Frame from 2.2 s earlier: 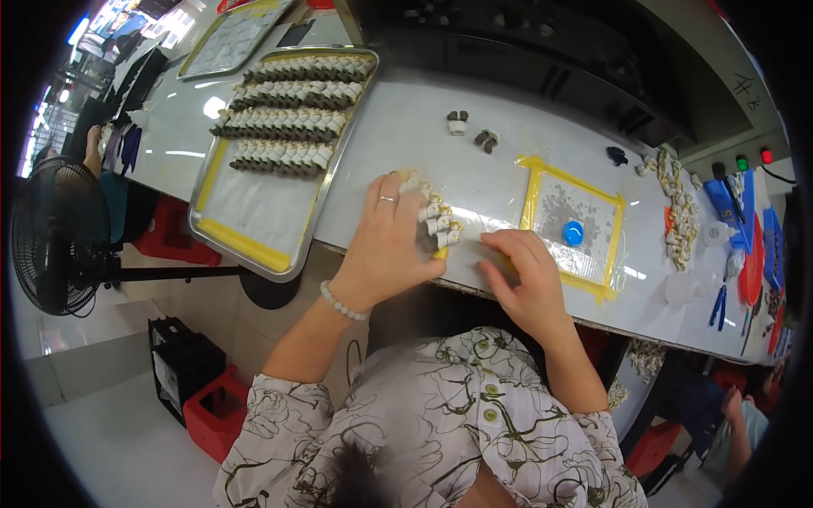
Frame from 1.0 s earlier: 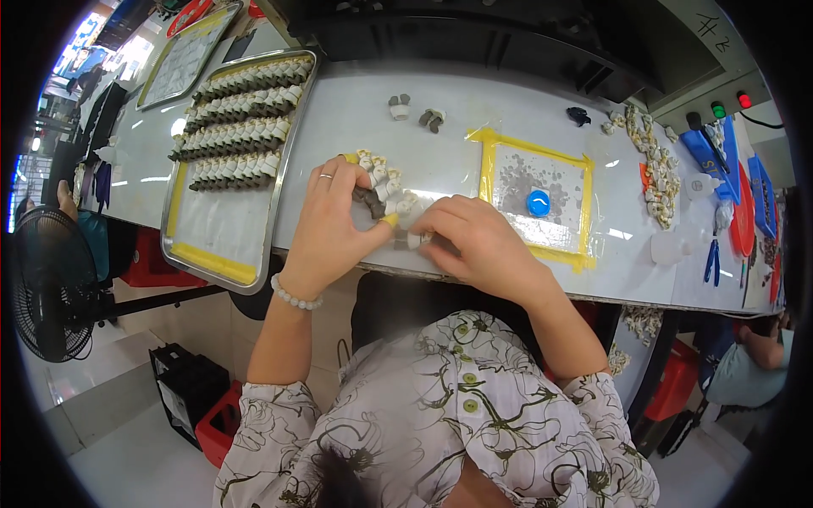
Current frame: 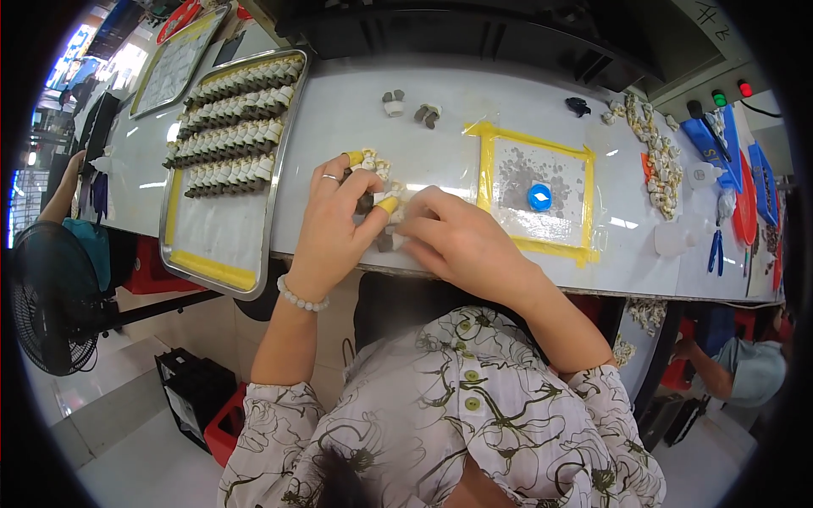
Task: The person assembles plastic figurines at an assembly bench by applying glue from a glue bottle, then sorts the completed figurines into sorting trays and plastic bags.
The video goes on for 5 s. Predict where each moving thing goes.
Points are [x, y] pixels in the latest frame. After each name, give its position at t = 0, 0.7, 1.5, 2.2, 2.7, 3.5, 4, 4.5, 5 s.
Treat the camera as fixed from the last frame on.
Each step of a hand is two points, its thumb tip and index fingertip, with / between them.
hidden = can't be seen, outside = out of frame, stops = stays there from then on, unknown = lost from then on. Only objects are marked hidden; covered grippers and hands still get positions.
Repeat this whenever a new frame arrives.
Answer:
row of white and olive figurines: [376, 184] [380, 195] [240, 208] [222, 208] [247, 208] stops
single white and olive figurine: [391, 240] [395, 229] [258, 209] hidden hidden hidden hidden hidden hidden
small labelled glue bottle: hidden hidden hidden [702, 174] [702, 174] [715, 182] stops
translucent white glue bottle: [701, 175] [701, 175] [701, 175] [701, 175] [701, 175] [701, 175] [712, 233] [707, 160] [702, 160]
left hand: [378, 210]/[375, 190] [391, 242]/[380, 186] [254, 225]/[224, 209] [239, 210]/[208, 188] [437, 240]/[436, 205] [431, 240]/[434, 209] [425, 244]/[434, 210] [430, 243]/[441, 208] [438, 241]/[446, 208]
right hand: [415, 249]/[415, 236] [424, 239]/[423, 221] [450, 237]/[444, 223] [684, 267]/[699, 262] [696, 247]/[708, 231] [702, 181]/[710, 176] [679, 229]/[690, 216] [692, 164]/[702, 164] [653, 241]/[675, 227]

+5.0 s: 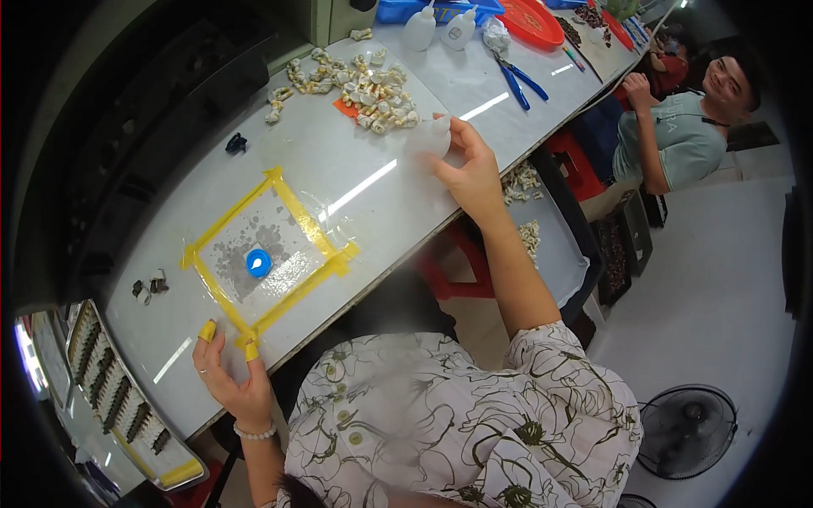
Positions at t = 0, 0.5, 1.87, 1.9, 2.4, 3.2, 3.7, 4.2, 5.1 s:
large translucent glue bottle: [428, 141] [376, 169] [281, 247] [281, 246] [298, 229] [376, 189] [300, 235] [297, 237] [469, 92]
left hand: [246, 353]/[221, 334] [252, 348]/[226, 337] [259, 353]/[230, 340] [259, 353]/[230, 340] [255, 365]/[223, 353] outside outside outside outside
right hand: [420, 160]/[438, 120] [383, 170]/[375, 140] [316, 239]/[312, 213] [316, 239]/[312, 213] [312, 247]/[299, 207] [380, 204]/[370, 170] [320, 241]/[305, 213] [327, 237]/[309, 211] [465, 91]/[466, 76]

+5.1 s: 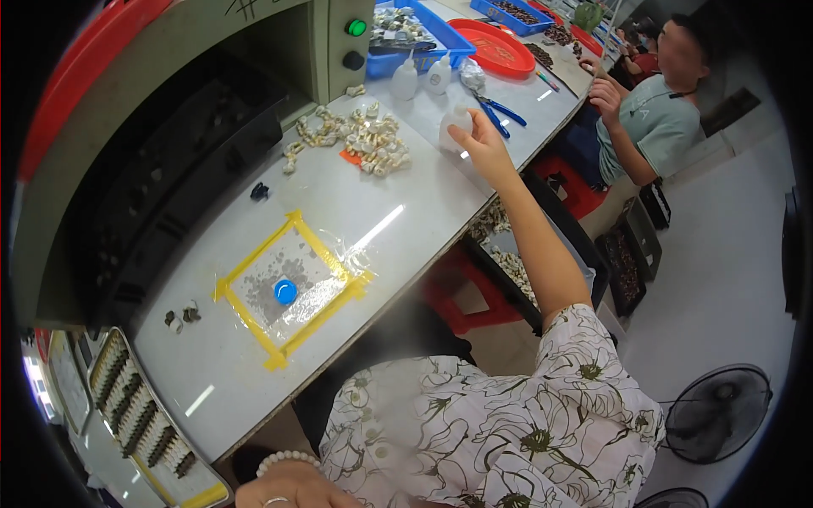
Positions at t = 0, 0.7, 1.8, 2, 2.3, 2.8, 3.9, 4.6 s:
white figurine body with olive legs: [174, 321] [174, 321] hidden hidden [208, 324] [242, 338] [272, 348] [264, 340]
small white and gold figurine head: [354, 90] [352, 92] [409, 179] [396, 181] hidden hidden hidden [309, 272]
left hand: outside outside [204, 324]/[190, 298] [209, 325]/[200, 305] [212, 334]/[204, 311] [248, 350]/[232, 330] [272, 357]/[257, 341] [258, 356]/[248, 336]
right hand: [451, 129]/[451, 116] [358, 102]/[355, 91] [416, 186]/[410, 175] [405, 186]/[401, 178] [389, 184]/[380, 170] [373, 232]/[365, 222] [361, 242]/[359, 226] [314, 278]/[299, 266]

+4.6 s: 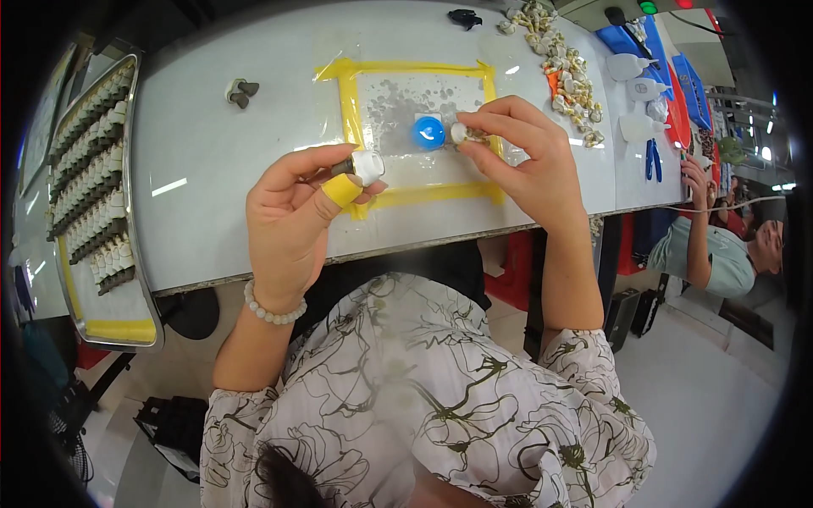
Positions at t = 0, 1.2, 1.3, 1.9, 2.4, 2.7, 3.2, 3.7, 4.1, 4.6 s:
white figurine body with olive legs: [361, 168] [386, 163] [396, 166] [399, 164] [406, 169] [403, 166] [402, 178] [419, 175] [401, 171] [101, 262]
small white and gold figurine head: [464, 132] [448, 123] [445, 122] [446, 126] [446, 159] [430, 160] [420, 174] [443, 172] [421, 169] [102, 242]
small white and gold figurine head: hidden hidden hidden hidden hidden hidden hidden [574, 111] [511, 128] [531, 127]
left hand: [343, 184]/[345, 148] [359, 178]/[365, 143] [369, 181]/[376, 146] [380, 178]/[383, 146] [383, 181]/[389, 150] [381, 182]/[386, 152] [383, 187]/[389, 164] [397, 188]/[398, 160] [394, 187]/[391, 154] [118, 290]/[97, 278]
right hand: [475, 144]/[470, 119] [459, 134]/[450, 113] [457, 133]/[449, 111] [458, 134]/[452, 110] [456, 170]/[442, 134] [441, 179]/[426, 139] [436, 192]/[424, 160] [567, 120]/[575, 101] [530, 133]/[525, 117] [531, 137]/[532, 112]

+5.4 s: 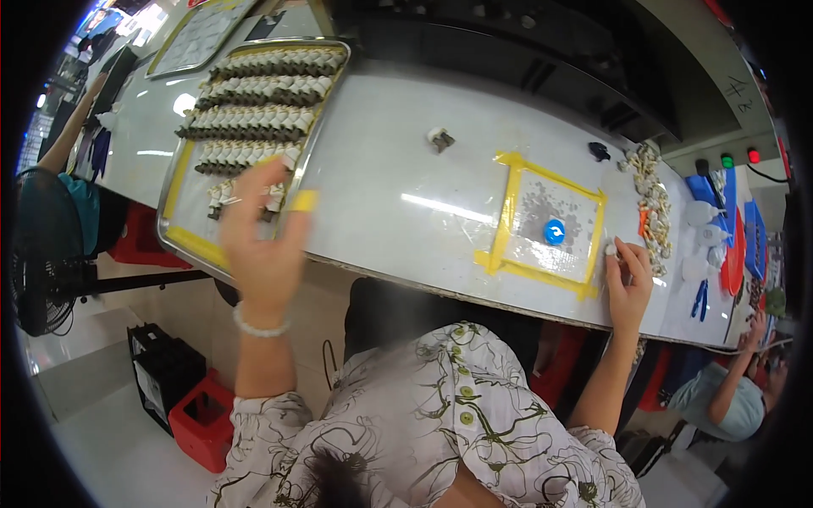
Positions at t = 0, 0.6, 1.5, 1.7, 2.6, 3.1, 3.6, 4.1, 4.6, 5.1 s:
white figurine body with olive legs: [441, 140] [459, 170] [521, 241] [525, 246] [524, 251] [302, 193] [191, 163] [189, 164] [201, 154] hidden
small white and gold figurine head: [611, 250] [569, 240] [564, 229] [565, 229] [539, 253] [324, 178] [197, 152] [196, 153] [206, 141] hidden
left hand: [301, 200]/[286, 158] [441, 194]/[465, 170] [513, 254]/[519, 227] [517, 258]/[523, 230] [512, 258]/[522, 240] [296, 214]/[286, 184] [189, 175]/[186, 157] [191, 177]/[190, 155] [200, 177]/[195, 153] [224, 139]/[224, 93]
right hand: [614, 259]/[619, 241] [575, 252]/[574, 233] [570, 241]/[568, 222] [572, 240]/[571, 219] [539, 266]/[541, 237] [598, 265]/[604, 232] [614, 260]/[618, 237] unknown

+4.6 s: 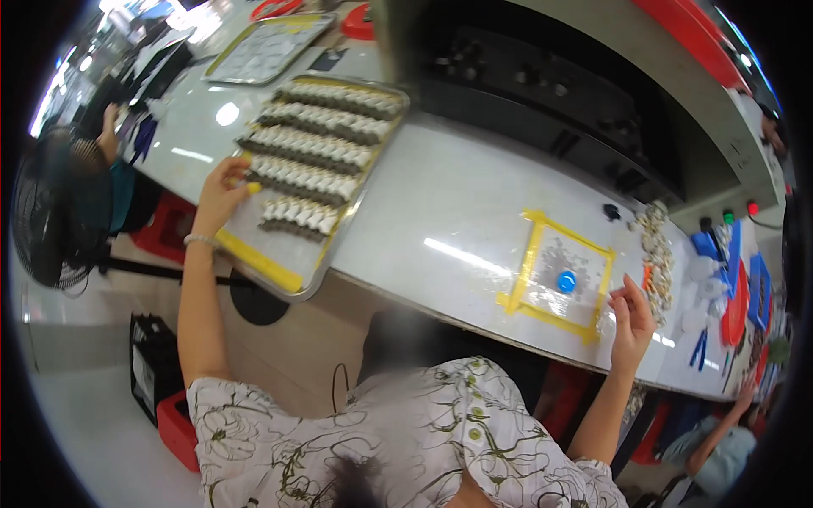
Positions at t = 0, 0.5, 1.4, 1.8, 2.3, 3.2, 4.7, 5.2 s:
large black plastic bin: [540, 108] [540, 108] [546, 111] [549, 106] [547, 107] [544, 105] [553, 246] [492, 204]
yellow-taped metal tray of figurines: [309, 178] [309, 178] [309, 178] [309, 178] [309, 178] [284, 167] [276, 161] [276, 161]
left hand: [248, 190]/[247, 167] [289, 161]/[296, 121] [430, 119]/[448, 108] [435, 113]/[448, 101] [422, 117]/[435, 74] [295, 259]/[276, 257] [331, 227]/[381, 190] [233, 166]/[290, 172]

